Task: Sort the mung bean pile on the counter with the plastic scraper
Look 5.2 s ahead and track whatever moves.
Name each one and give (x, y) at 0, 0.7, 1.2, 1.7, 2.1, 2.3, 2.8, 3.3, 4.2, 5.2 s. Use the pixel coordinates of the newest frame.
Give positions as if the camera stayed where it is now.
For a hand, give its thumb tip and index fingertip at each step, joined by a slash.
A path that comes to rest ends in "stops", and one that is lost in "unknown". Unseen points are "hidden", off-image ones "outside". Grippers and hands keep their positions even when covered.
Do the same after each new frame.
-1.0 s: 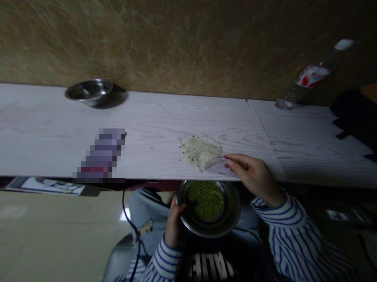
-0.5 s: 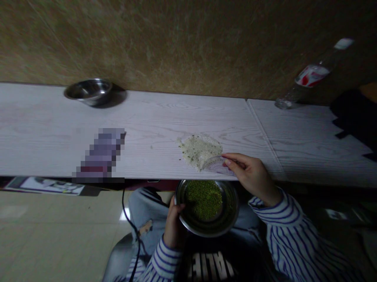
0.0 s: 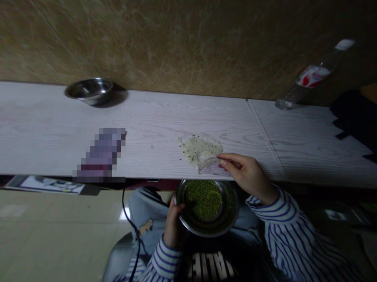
clear plastic semicircular scraper: (212, 165) (214, 166) (212, 169) (216, 159) (211, 156) (209, 157) (199, 148) (193, 136) (184, 147) (205, 166)
steel bowl of mung beans: (207, 205) (208, 205) (208, 205) (207, 206) (204, 206) (202, 206) (199, 206) (194, 206) stops
left hand: (185, 203)/(185, 188) (185, 202)/(185, 189) (185, 203)/(185, 188) (183, 203)/(184, 188) (181, 203)/(181, 189) (179, 203)/(179, 189) (175, 203)/(176, 187) (169, 202)/(171, 187) (165, 201)/(165, 184) (167, 199)/(167, 181)
right hand: (221, 161)/(214, 157) (222, 163)/(215, 159) (220, 166)/(213, 162) (226, 157)/(220, 152) (219, 153)/(212, 148) (217, 153)/(210, 149) (206, 145)/(199, 142) (200, 130)/(193, 128) (184, 139)/(178, 142) (210, 166)/(206, 158)

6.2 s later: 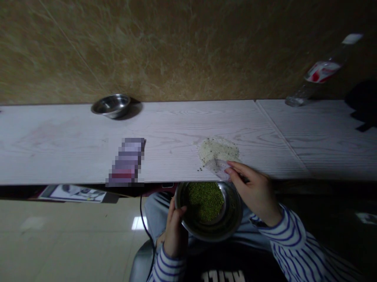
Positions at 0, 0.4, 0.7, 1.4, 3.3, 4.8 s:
clear plastic semicircular scraper: (219, 168) (219, 169) (217, 169) (206, 172) (234, 153) (232, 159)
steel bowl of mung beans: (209, 210) (210, 211) (208, 210) (205, 209) (221, 209) (221, 210)
left hand: (183, 204)/(182, 188) (184, 207)/(185, 192) (183, 207)/(182, 190) (181, 205)/(180, 189) (195, 200)/(196, 186) (197, 203)/(196, 187)
right hand: (229, 170)/(223, 164) (228, 171)/(223, 164) (226, 170)/(221, 164) (216, 169)/(208, 165) (243, 149)/(236, 146) (241, 155)/(235, 152)

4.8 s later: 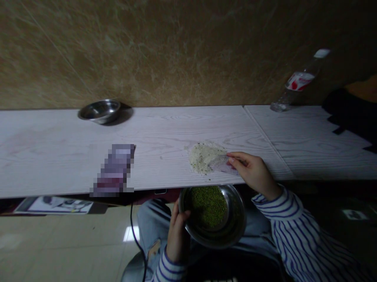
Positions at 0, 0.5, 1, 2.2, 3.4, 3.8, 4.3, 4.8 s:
clear plastic semicircular scraper: (221, 163) (222, 164) (222, 168) (224, 172) (218, 176) (215, 173) (230, 162) (224, 166)
right hand: (230, 159)/(224, 156) (229, 160)/(224, 158) (229, 162)/(225, 160) (230, 166)/(226, 165) (227, 171)/(221, 169) (224, 171)/(217, 167) (238, 159)/(233, 155) (232, 162)/(227, 158)

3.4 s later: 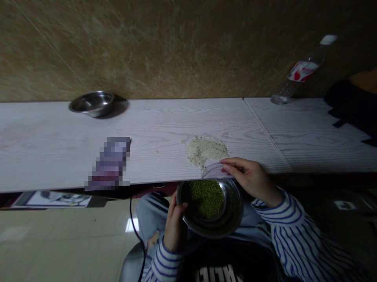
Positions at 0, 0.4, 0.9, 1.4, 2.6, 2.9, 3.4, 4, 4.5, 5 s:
clear plastic semicircular scraper: (216, 170) (213, 167) (228, 156) (221, 159) (218, 165) (217, 167) (221, 169) (217, 168) stops
right hand: (224, 165)/(218, 163) (222, 164)/(215, 160) (236, 153)/(231, 148) (230, 156)/(225, 152) (226, 160)/(222, 158) (225, 163)/(221, 159) (232, 166)/(226, 163) (228, 164)/(222, 160) stops

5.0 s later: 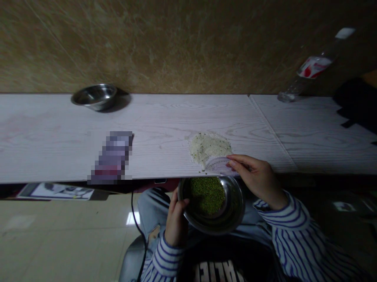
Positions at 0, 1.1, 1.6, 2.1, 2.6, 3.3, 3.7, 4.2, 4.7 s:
clear plastic semicircular scraper: (219, 164) (213, 166) (216, 165) (216, 155) (217, 141) (207, 122) (202, 130) (202, 137) (209, 133)
steel bowl of mung beans: (211, 203) (210, 203) (208, 203) (205, 202) (206, 202) (204, 202) (204, 200) (205, 201) (207, 202)
left hand: (187, 197)/(186, 183) (185, 198)/(185, 183) (183, 196)/(182, 182) (181, 195)/(181, 181) (181, 194)/(181, 181) (179, 193)/(179, 182) (179, 190)/(179, 179) (181, 192)/(180, 179) (181, 193)/(182, 180)
right hand: (230, 162)/(224, 158) (222, 160)/(216, 157) (225, 162)/(218, 159) (224, 153)/(219, 149) (223, 138)/(221, 136) (210, 117)/(208, 115) (202, 127)/(201, 125) (204, 133)/(201, 132) (213, 129)/(210, 128)

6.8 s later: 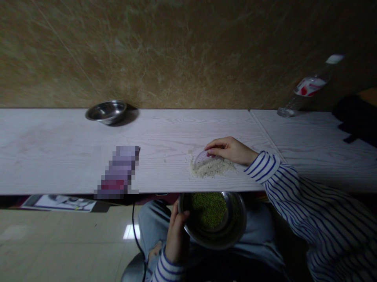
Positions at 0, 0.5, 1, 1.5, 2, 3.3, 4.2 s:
clear plastic semicircular scraper: (204, 158) (213, 156) (216, 163) (222, 166) (217, 171) (223, 171) (225, 177)
right hand: (207, 152)/(203, 152) (219, 151)/(213, 150) (223, 159)/(217, 157) (230, 162)/(223, 160) (224, 168)/(218, 166) (232, 166)/(224, 165) (234, 170)/(226, 170)

